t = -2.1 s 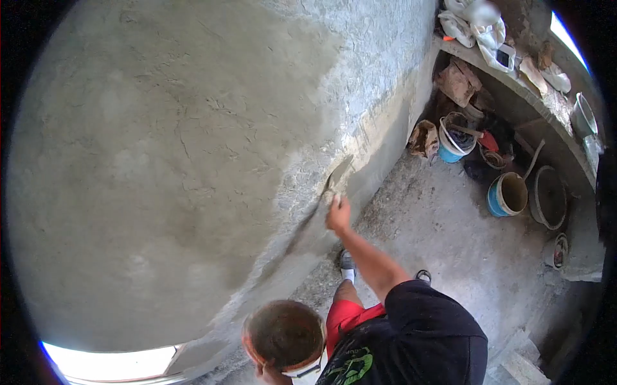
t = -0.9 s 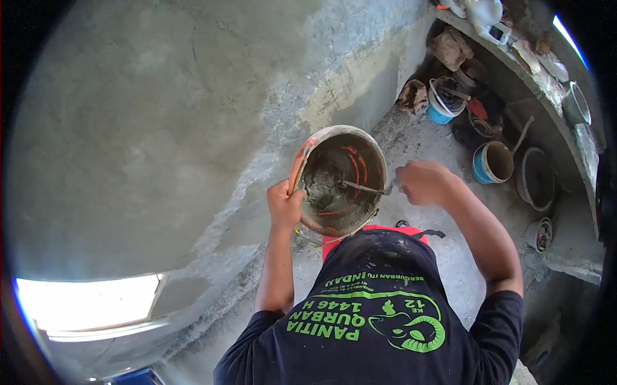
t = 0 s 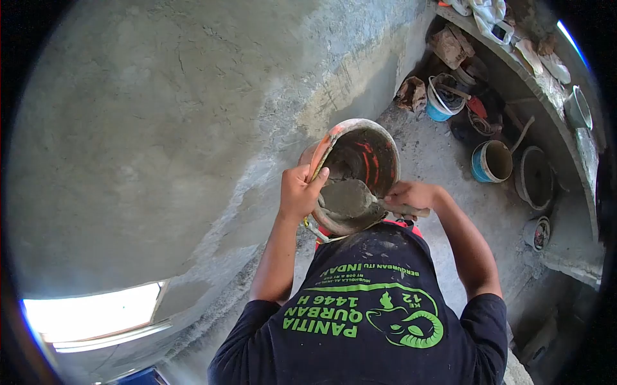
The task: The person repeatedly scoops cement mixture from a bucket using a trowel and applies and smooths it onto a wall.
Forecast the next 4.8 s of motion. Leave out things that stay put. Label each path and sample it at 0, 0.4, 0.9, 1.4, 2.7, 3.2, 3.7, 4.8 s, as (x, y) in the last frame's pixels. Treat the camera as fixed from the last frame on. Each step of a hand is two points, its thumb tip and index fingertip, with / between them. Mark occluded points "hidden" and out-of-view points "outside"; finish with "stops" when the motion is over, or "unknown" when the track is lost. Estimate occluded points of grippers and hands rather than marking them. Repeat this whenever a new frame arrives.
orange cement bucket: (351, 177) (341, 161) (340, 169) (340, 193) (336, 210) (338, 212) stops
pointed metal trowel: (359, 199) (377, 181) (365, 198) (325, 157) (311, 159) (307, 147) (315, 159) (323, 159)
left hand: (325, 171)/(311, 188) (312, 162)/(304, 181) (320, 180)/(317, 186) (321, 197)/(323, 201) (322, 219)/(321, 220) stops
right hand: (388, 202)/(392, 212) (405, 188)/(410, 202) (376, 210)/(374, 216) (322, 176)/(328, 171) (308, 174)/(316, 167) (306, 165)/(314, 157) (317, 176)/(323, 170) (315, 172)/(317, 171)

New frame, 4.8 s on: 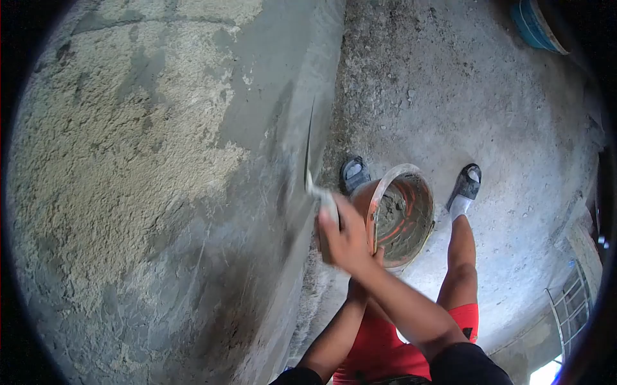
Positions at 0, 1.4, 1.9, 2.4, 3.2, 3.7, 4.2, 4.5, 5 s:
orange cement bucket: (395, 216) (406, 292) outside hidden hidden outside (369, 204) (362, 192) (386, 220)
pointed metal trowel: (310, 168) outside hidden outside outside outside (414, 256) (301, 218) (320, 171)
left hand: (376, 247)/(375, 245) (367, 323)/(364, 316) outside unknown
right hand: (316, 221)/(316, 205) outside unknown

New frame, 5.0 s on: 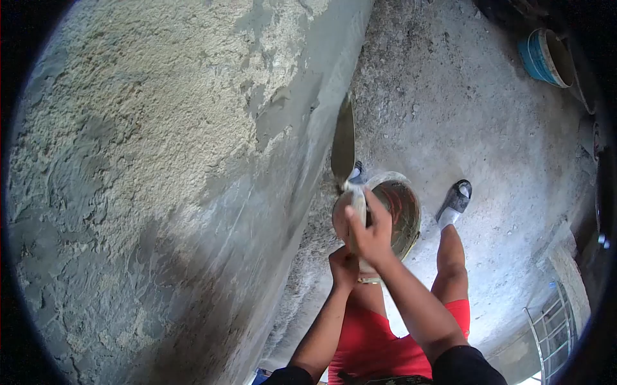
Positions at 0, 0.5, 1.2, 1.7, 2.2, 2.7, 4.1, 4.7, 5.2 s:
orange cement bucket: (388, 217) (381, 220) (383, 227) (384, 232) (385, 233) (380, 232) (378, 243) (392, 263) (404, 316)
pointed metal trowel: (344, 159) (284, 196) (274, 175) (239, 233) (255, 196) (275, 214) (243, 233) (268, 285) (433, 371)
right hand: (343, 213)/(354, 190) (305, 252)/(315, 224) (294, 250)/(306, 218) (286, 303)/(295, 269) (292, 272)/(303, 232) (309, 279)/(317, 246) (275, 307)/(286, 269) (299, 334)/(305, 298) (448, 383)/(451, 360)

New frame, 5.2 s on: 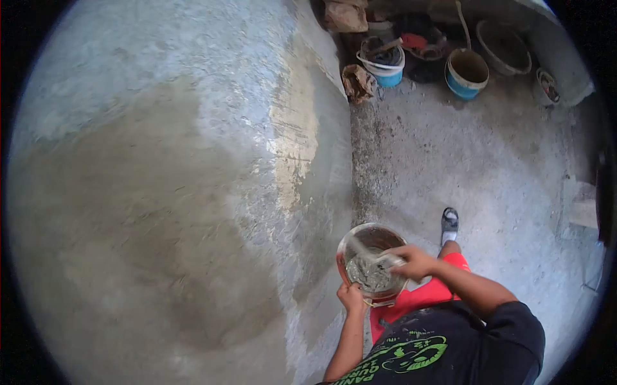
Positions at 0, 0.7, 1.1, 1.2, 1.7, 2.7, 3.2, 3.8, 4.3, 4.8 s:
orange cement bucket: (372, 260) (360, 258) (367, 273) (368, 274) (365, 275) (344, 272) (365, 254) (379, 250) (388, 256) (385, 253)
pointed metal trowel: (369, 255) (400, 250) (407, 273) (407, 282) (388, 294) (379, 289) (379, 236) (319, 221) (314, 220) (312, 237)
left hand: (358, 285)/(357, 279) (326, 286)/(327, 288) (333, 291)/(329, 298) (334, 291)/(329, 298) (336, 292)/(329, 301) (309, 286)/(314, 297) (356, 275)/(355, 276) (377, 266)/(371, 261) (383, 277)/(380, 274) (379, 272)/(379, 273)
right hand: (391, 271)/(384, 256) (447, 249)/(448, 238) (451, 269)/(454, 252) (448, 271)/(448, 256) (426, 275)/(426, 264) (425, 283)/(430, 288) (398, 262)/(391, 258) (329, 240)/(331, 232) (327, 239)/(327, 232) (327, 256)/(327, 246)

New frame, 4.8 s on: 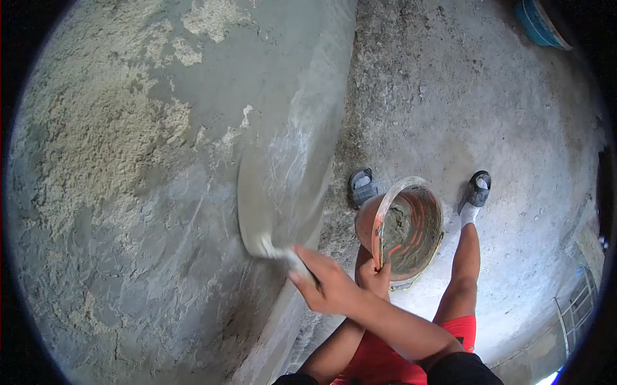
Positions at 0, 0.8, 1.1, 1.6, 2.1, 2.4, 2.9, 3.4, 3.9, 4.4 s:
orange cement bucket: (401, 228) (411, 221) (416, 220) (397, 197) (412, 169) (416, 171) (375, 179) (380, 228) (390, 228) (385, 224)
pointed metal trowel: (258, 219) (287, 143) (283, 301) (448, 218) (413, 214) (412, 213) (386, 197) (274, 223) (269, 214) (282, 192)
left hand: (386, 263)/(386, 263) (397, 259)/(399, 258) (395, 257)/(397, 254) (375, 235)/(374, 241) (372, 216)/(367, 229) (371, 221)/(360, 233) (349, 237)/(350, 232) (354, 258)/(348, 250) (371, 270)/(373, 262) (358, 266)/(360, 261)
right hand: (296, 276)/(296, 247) (301, 203)/(308, 180) (322, 330)/(316, 303) (487, 242)/(484, 222) (453, 206)/(452, 204) (455, 217)/(467, 227) (429, 260)/(422, 231) (305, 270)/(310, 246) (289, 259)/(298, 232) (299, 253)/(304, 232)

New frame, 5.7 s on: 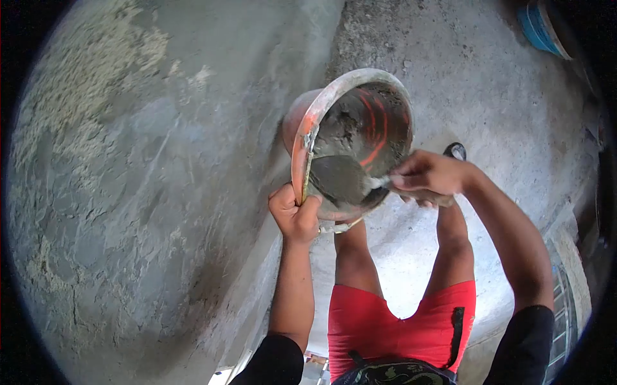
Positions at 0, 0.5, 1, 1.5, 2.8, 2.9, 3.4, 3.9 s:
orange cement bucket: (351, 142) (333, 174) (350, 199) (361, 187) (356, 156) (350, 156) (339, 184) (353, 201)
pointed metal trowel: (351, 180) (337, 158) (253, 187) (308, 220) (396, 197) (380, 202) (221, 215) (188, 202)
left hand: (309, 201)/(310, 199) (318, 219)/(320, 219) (320, 234)/(322, 239) (337, 226)/(336, 221) (318, 211)/(322, 209) (320, 207)/(324, 204) (315, 241)/(317, 235) (326, 241)/(325, 228)
right hand: (397, 185)/(407, 197) (367, 236)/(362, 203) (280, 236)/(284, 208) (344, 266)/(346, 231) (443, 215)/(435, 209) (430, 240)/(417, 213) (270, 255)/(264, 224) (231, 277)/(233, 234)

